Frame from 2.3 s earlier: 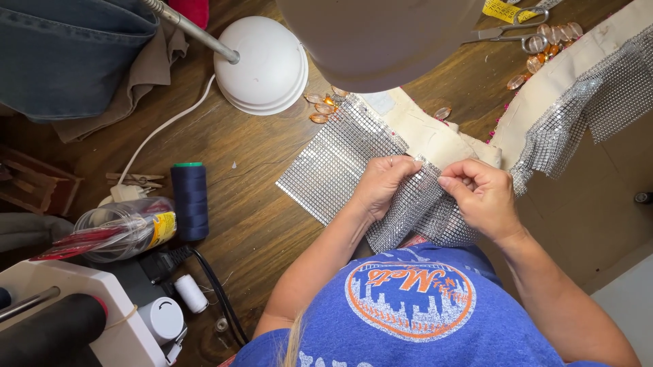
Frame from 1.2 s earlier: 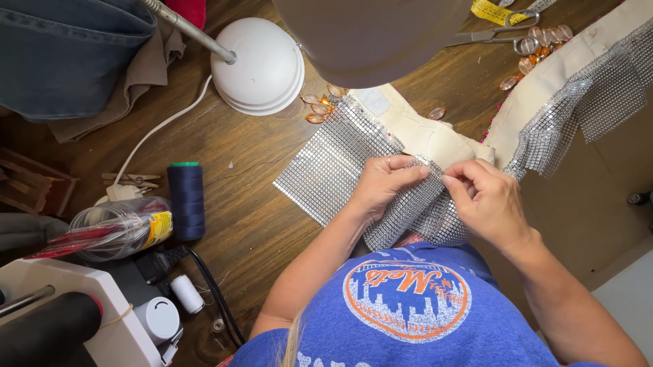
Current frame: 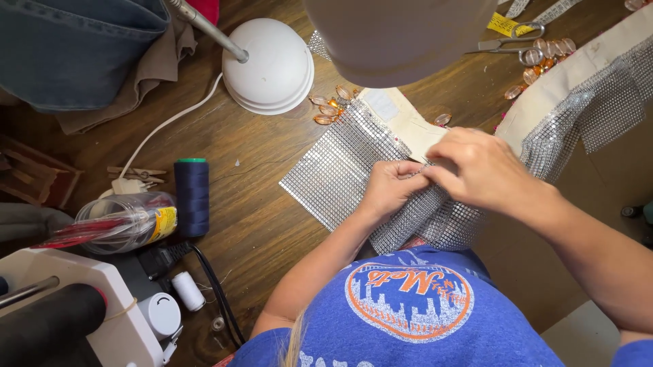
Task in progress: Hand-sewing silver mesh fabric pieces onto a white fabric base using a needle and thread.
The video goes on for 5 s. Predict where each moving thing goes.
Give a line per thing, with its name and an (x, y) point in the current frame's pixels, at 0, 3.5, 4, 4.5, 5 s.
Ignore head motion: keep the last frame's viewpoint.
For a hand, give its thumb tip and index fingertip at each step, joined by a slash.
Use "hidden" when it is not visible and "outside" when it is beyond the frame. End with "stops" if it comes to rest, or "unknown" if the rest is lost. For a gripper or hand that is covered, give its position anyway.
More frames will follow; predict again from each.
cream fabric band with silver mesh panels: (420, 155) (454, 179) (450, 170) (444, 167) (438, 169)
sewing needle with white thread: (423, 167) hidden hidden (548, 183) (448, 152)
left hand: (433, 179)/(430, 169) (457, 190)/(446, 174) (441, 180)/(437, 172) (432, 172)/(433, 168) (432, 172)/(427, 171)

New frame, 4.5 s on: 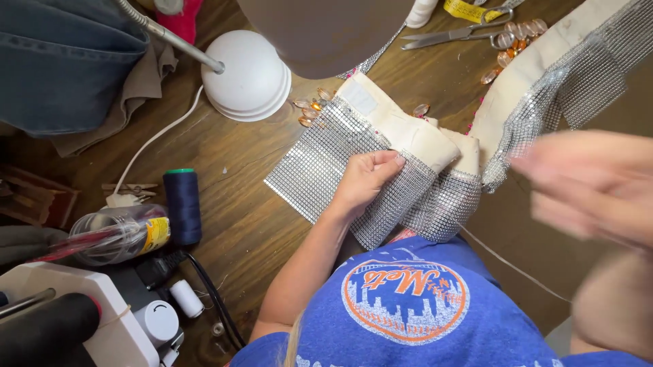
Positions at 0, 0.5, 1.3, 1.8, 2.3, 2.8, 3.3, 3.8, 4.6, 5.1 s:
sewing needle with white thread: (510, 160) (416, 140) (418, 172) (417, 171) (415, 169) (411, 167) (410, 166) (409, 166) (415, 168) (414, 169)
right hand: (498, 160)/(485, 135) (426, 150)/(425, 146) (426, 173)/(422, 172) (426, 175)/(421, 175) (422, 173)/(418, 172) (418, 167)/(416, 167) stops

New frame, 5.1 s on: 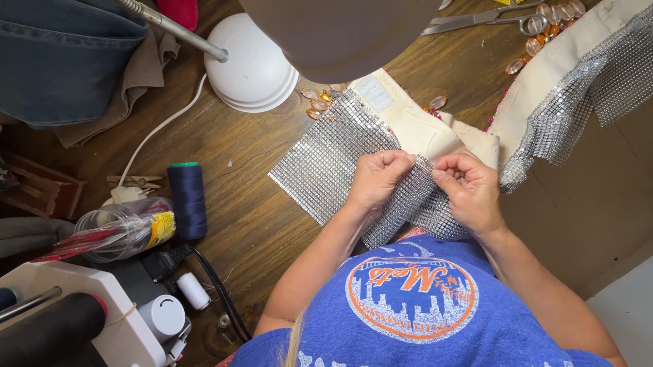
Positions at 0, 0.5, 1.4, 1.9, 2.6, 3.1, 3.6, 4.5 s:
sewing needle with white thread: (430, 168) (423, 167) (426, 100) (454, 143) (488, 198) (426, 171) stops
right hand: (431, 168)/(433, 166) (428, 167)/(430, 162) (428, 91)/(433, 99) unknown

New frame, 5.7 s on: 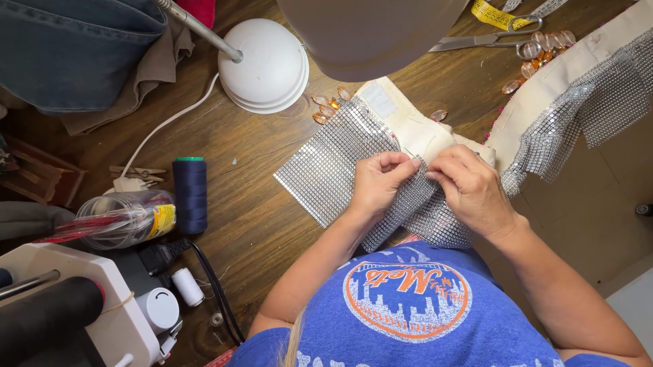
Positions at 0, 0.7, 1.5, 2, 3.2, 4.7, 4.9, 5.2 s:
cream fabric band with silver mesh panels: (423, 160) (422, 180) (433, 173) (436, 171) (423, 201) (434, 168) (432, 168) (428, 167)
sewing needle with white thread: (418, 163) (405, 153) hidden hidden hidden hidden hidden (426, 180)
left hand: (421, 164)/(413, 161) (421, 170)/(415, 166) (424, 173)/(420, 171) (429, 176)/(417, 164) (431, 178)/(420, 163) (423, 167)/(417, 168) stops
right hand: (427, 169)/(428, 172) (411, 156)/(422, 157) unknown

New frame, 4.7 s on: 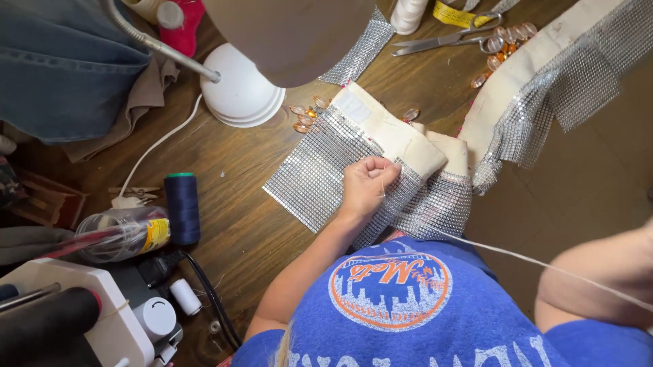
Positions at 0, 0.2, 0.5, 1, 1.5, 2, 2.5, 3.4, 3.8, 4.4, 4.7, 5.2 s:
cream fabric band with silver mesh panels: (410, 166) (408, 166) (404, 165) (404, 165) (401, 162) (400, 163) (398, 162) (396, 160) (399, 161) (398, 160) (400, 161) (406, 171)
sewing needle with white thread: hidden hidden (403, 178) (402, 174) (398, 170) (401, 171) (400, 170) (396, 167) (403, 174) (398, 170) (395, 164) (382, 157)

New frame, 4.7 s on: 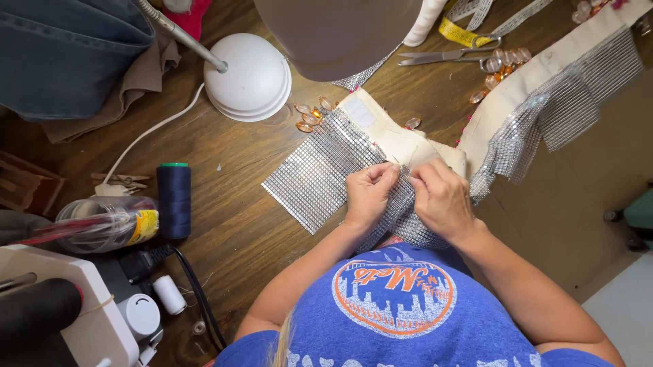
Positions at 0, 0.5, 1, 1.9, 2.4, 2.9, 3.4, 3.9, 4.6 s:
cream fabric band with silver mesh panels: (406, 166) (410, 177) (412, 172) (414, 174) (413, 176) (419, 177) (408, 176) (408, 177) (400, 170)
sewing needle with white thread: (403, 168) (391, 160) (389, 154) (451, 43) hidden hidden hidden hidden hidden
left hand: (398, 168)/(398, 163) (397, 170)/(400, 164) (402, 170)/(400, 164) (406, 174)/(404, 174) (405, 179)/(402, 176) (413, 181)/(406, 176) (359, 182)/(352, 163) (384, 205)/(369, 203) (353, 127)/(327, 108)
right hand: (410, 174)/(413, 179) (396, 161)/(399, 158) (390, 154)/(390, 152) (496, 9)/(481, 14) unknown

